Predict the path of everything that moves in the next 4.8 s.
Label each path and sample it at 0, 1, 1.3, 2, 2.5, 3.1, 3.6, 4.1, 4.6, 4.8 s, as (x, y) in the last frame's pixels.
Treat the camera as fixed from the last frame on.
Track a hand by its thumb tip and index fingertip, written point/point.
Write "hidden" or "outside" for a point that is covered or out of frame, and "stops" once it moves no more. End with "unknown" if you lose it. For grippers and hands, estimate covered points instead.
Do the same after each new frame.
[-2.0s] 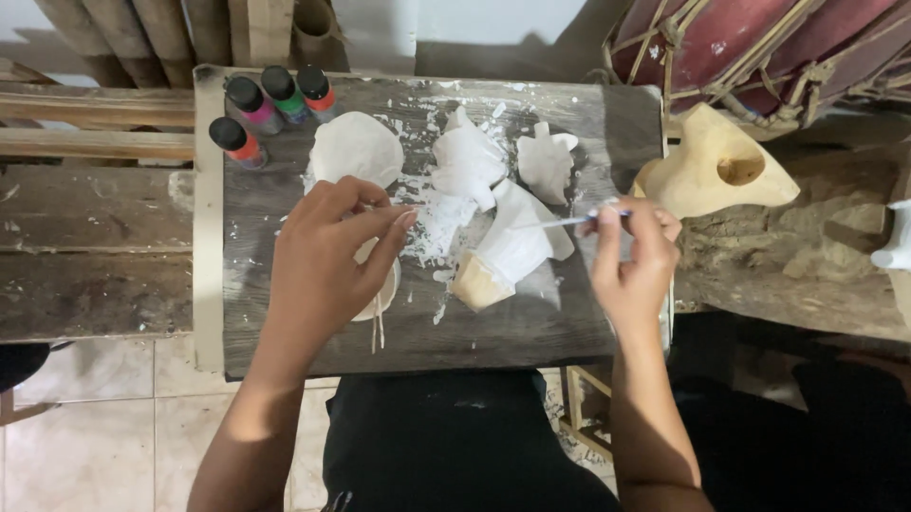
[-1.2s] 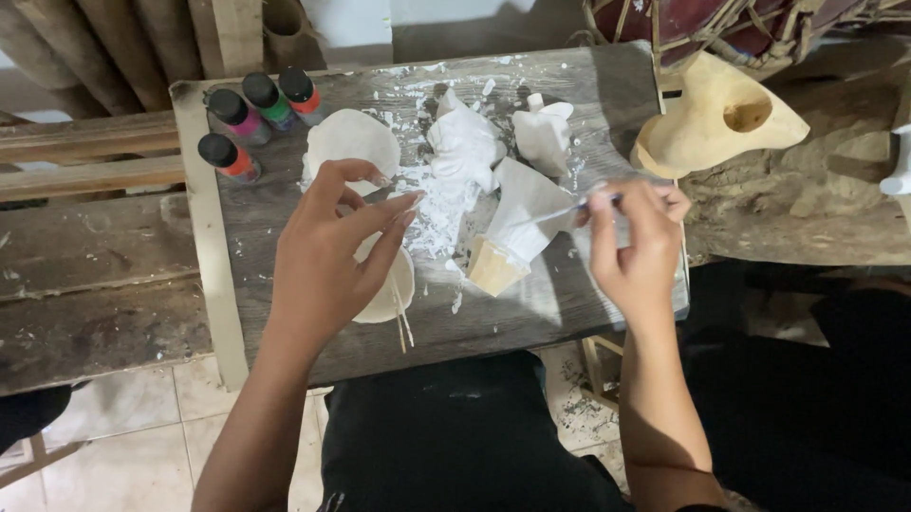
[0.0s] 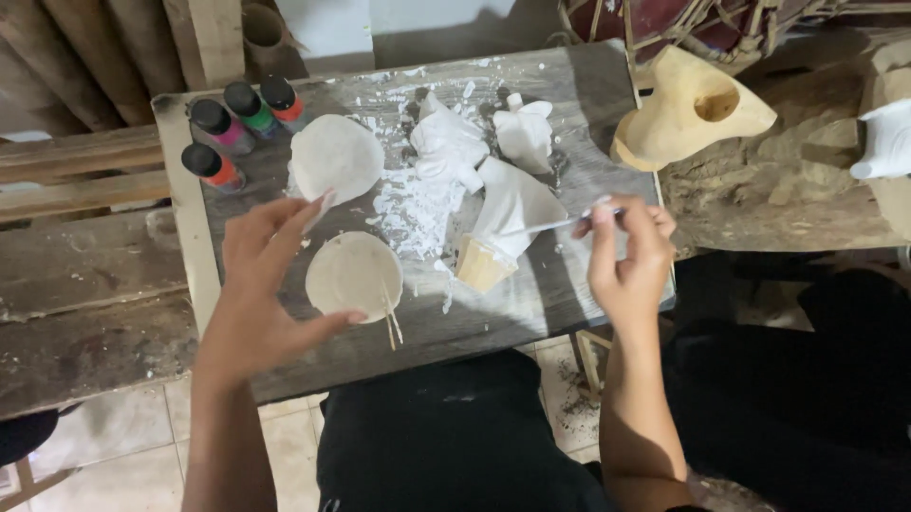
thin white and blue paintbrush: (561, 223) (613, 171) (590, 158) (578, 146) (536, 211) (508, 208) (596, 185) (629, 204) (619, 214) (603, 227)
white paint cup with sticks: (354, 279) (372, 282) (380, 281) (426, 261) (488, 227) (489, 203) (480, 209) (442, 222) (416, 228) (413, 225)
left hand: (363, 318)/(329, 200) (403, 325)/(337, 250) (406, 313)/(331, 248) (455, 299)/(389, 235) (517, 253)/(475, 268) (520, 252)/(506, 281) (519, 230)/(464, 233) (480, 258)/(392, 196) (464, 250)/(361, 205) (463, 249)/(355, 199)
right hand: (601, 209)/(589, 220) (664, 156)/(650, 167) (629, 144)/(622, 146) (618, 123)/(611, 130) (554, 216)/(545, 211) (533, 214)/(528, 213) (641, 165)/(619, 168) (696, 182)/(674, 194) (666, 206)/(653, 211) (650, 217)/(635, 218)

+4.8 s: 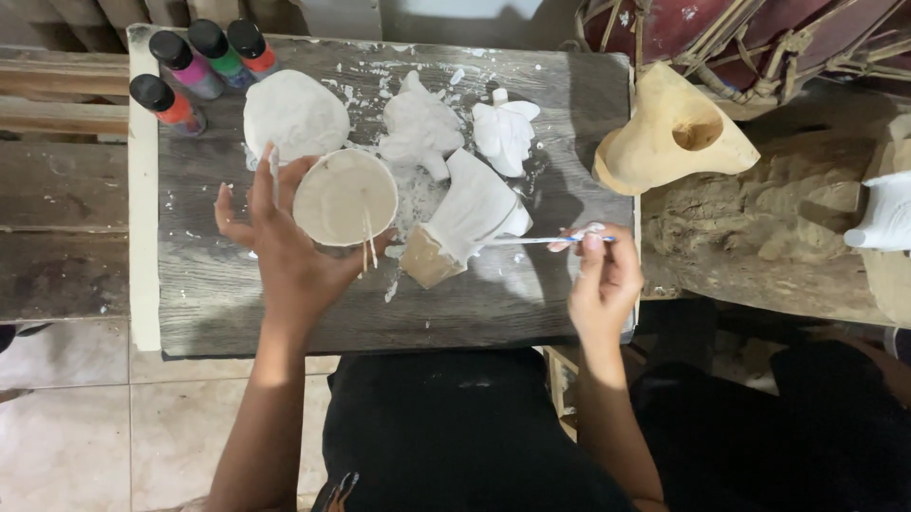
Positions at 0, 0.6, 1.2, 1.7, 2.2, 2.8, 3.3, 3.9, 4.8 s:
thin white and blue paintbrush: (548, 240) (561, 235) (557, 231) (576, 218) (534, 250) (567, 230) (563, 231) (575, 221) (587, 218)
left hand: (393, 234)/(268, 154) (402, 235)/(274, 139) (403, 229)/(247, 144) (294, 265)/(202, 265) (433, 305)/(376, 256) (449, 283)/(406, 243) (445, 279)/(402, 244) (442, 279)/(400, 246) (441, 282)/(392, 250)
right hand: (596, 238)/(583, 238) (618, 231)/(603, 233) (605, 229)/(595, 227) (630, 220)/(619, 218) (579, 240)/(563, 242) (629, 227)/(611, 228) (626, 220)/(605, 222) (624, 215)/(601, 216) (639, 215)/(617, 217)

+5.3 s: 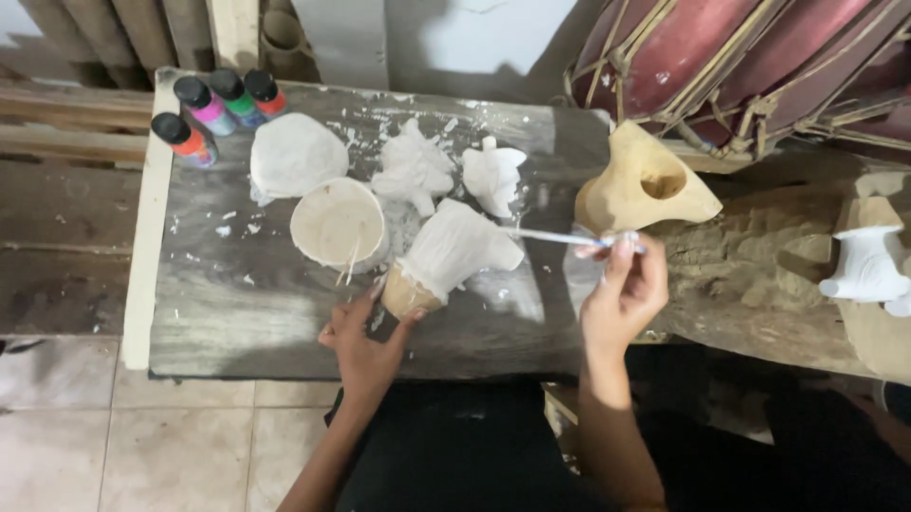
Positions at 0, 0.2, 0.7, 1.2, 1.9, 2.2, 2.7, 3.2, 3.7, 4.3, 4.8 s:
thin white and blue paintbrush: (567, 239) (511, 202) (421, 194) (335, 186) (498, 267) (525, 270) (489, 274) (530, 267) (502, 274) (532, 247) (411, 191)
white-painted wooden puppet torso with bare base: (450, 253) (445, 255) (415, 277) (410, 269) (432, 252) (430, 249) (432, 246) (431, 248) stops
left hand: (418, 315)/(379, 289) (417, 317)/(379, 290) (403, 320)/(369, 285) (399, 316)/(364, 281) (399, 313)/(366, 279) (401, 309)/(366, 279) (401, 306)/(367, 281) (398, 306)/(367, 278) (401, 309)/(368, 276) (402, 318)/(370, 283) (404, 316)/(373, 284)
right hand: (632, 241)/(614, 241) (560, 192)/(550, 189) (335, 224)/(341, 228) (359, 180)/(338, 170) (546, 263)/(530, 270) (575, 276)/(556, 279) (536, 272)/(521, 278) (591, 283)/(570, 284) (559, 272)/(540, 279) (572, 245)/(554, 249) (438, 184)/(440, 182)

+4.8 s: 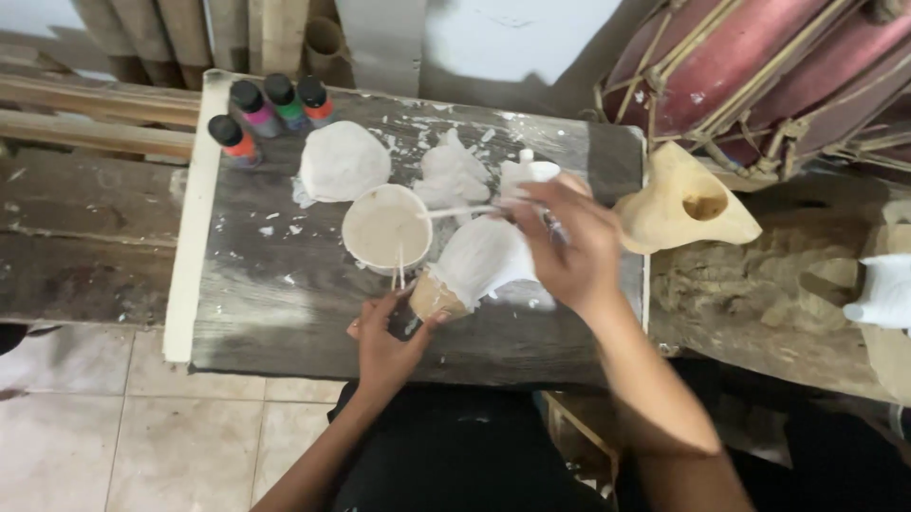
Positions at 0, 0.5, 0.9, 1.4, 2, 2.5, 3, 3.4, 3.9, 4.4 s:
thin white and blue paintbrush: (481, 209) (456, 204) (438, 200) (557, 289) (548, 299) (575, 298) (555, 304) (545, 303) (564, 291) (584, 298)
white-painted wooden puppet torso with bare base: (473, 263) (464, 282) (470, 262) (474, 260) stops
right hand: (508, 204)/(509, 202) (385, 230)/(393, 231) (465, 184)/(458, 163) (620, 291)/(598, 295) (604, 311)/(580, 309) (631, 323)/(609, 318) (610, 318)/(583, 318) (594, 314)/(565, 315) (609, 307)/(586, 305) (623, 318)/(604, 314)

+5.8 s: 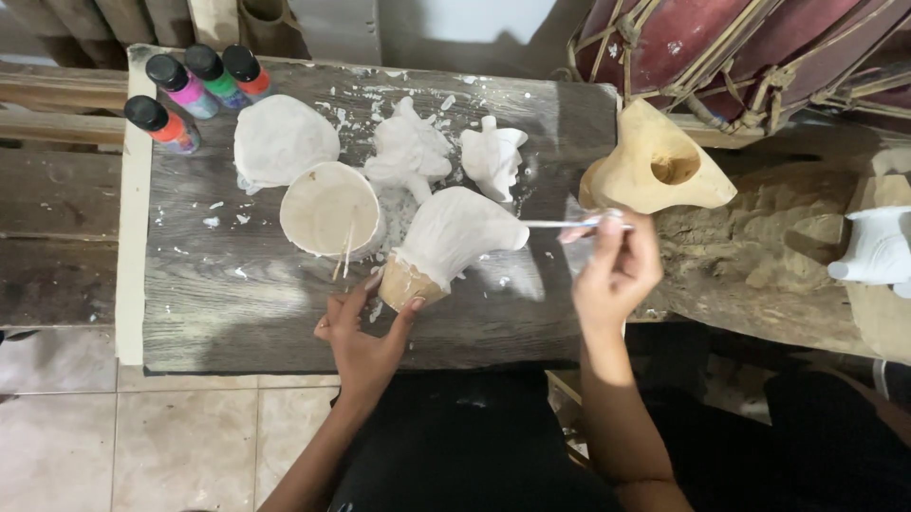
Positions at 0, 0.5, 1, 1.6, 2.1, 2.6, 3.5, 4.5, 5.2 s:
thin white and blue paintbrush: (567, 223) (565, 238) (528, 254) (571, 231) (531, 242) (513, 269) (530, 269) (634, 273) (662, 303)
white-painted wooden puppet torso with bare base: (448, 245) (447, 243) (446, 243) (459, 256) (454, 253) (452, 251) (458, 253) (494, 282) (500, 267)
left hand: (423, 306)/(379, 277) (424, 305)/(380, 278) (421, 307)/(378, 279) (434, 321)/(395, 285) (423, 318)/(393, 277) (428, 318)/(394, 272) (441, 316)/(402, 255) (446, 320)/(426, 287) (385, 344)/(371, 303)
right hand: (618, 217)/(589, 225) (610, 229)/(582, 236) (581, 239)/(558, 259) (627, 222)/(603, 227) (581, 222)/(557, 236) (572, 251)/(551, 264) (584, 257)/(563, 270) (719, 258)/(691, 273) (777, 304)/(743, 307)

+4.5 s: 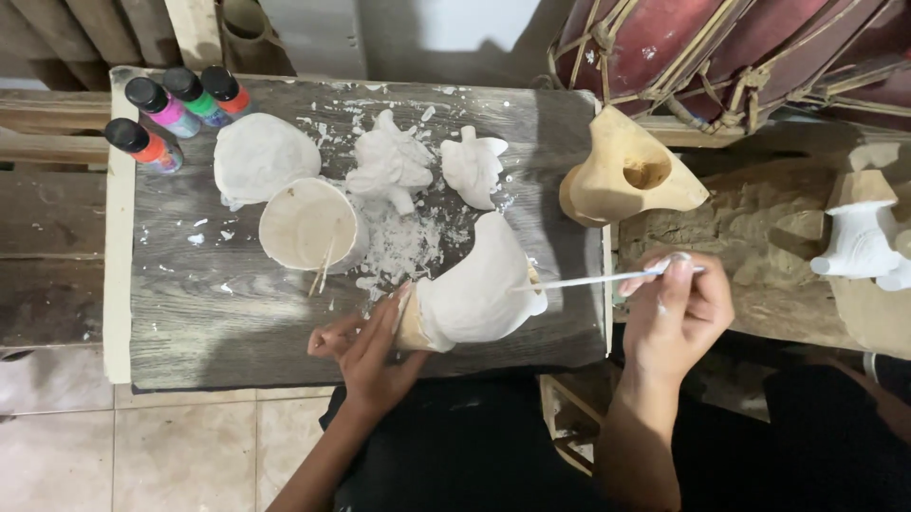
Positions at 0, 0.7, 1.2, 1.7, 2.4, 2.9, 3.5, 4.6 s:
thin white and blue paintbrush: (605, 279) (626, 310) (683, 300) (635, 317) (721, 258) (672, 215) (784, 297) (767, 286)
white-painted wooden puppet torso with bare base: (473, 292) (476, 277) (469, 266) (459, 248) (409, 233) (291, 151) (460, 263) (521, 250)
left hand: (427, 330)/(405, 299) (363, 358)/(349, 318) (374, 327)/(383, 298) (377, 312)/(368, 280) (359, 304)/(287, 262) (304, 271)/(196, 213) (396, 335)/(328, 293) (489, 297)/(466, 248)
right hand: (684, 261)/(660, 276) (732, 307)/(703, 311) (826, 331)/(787, 326) (770, 348)/(731, 347) (841, 290)/(828, 290) (729, 253)/(689, 250) (830, 340)/(817, 337) (834, 318)/(807, 324)

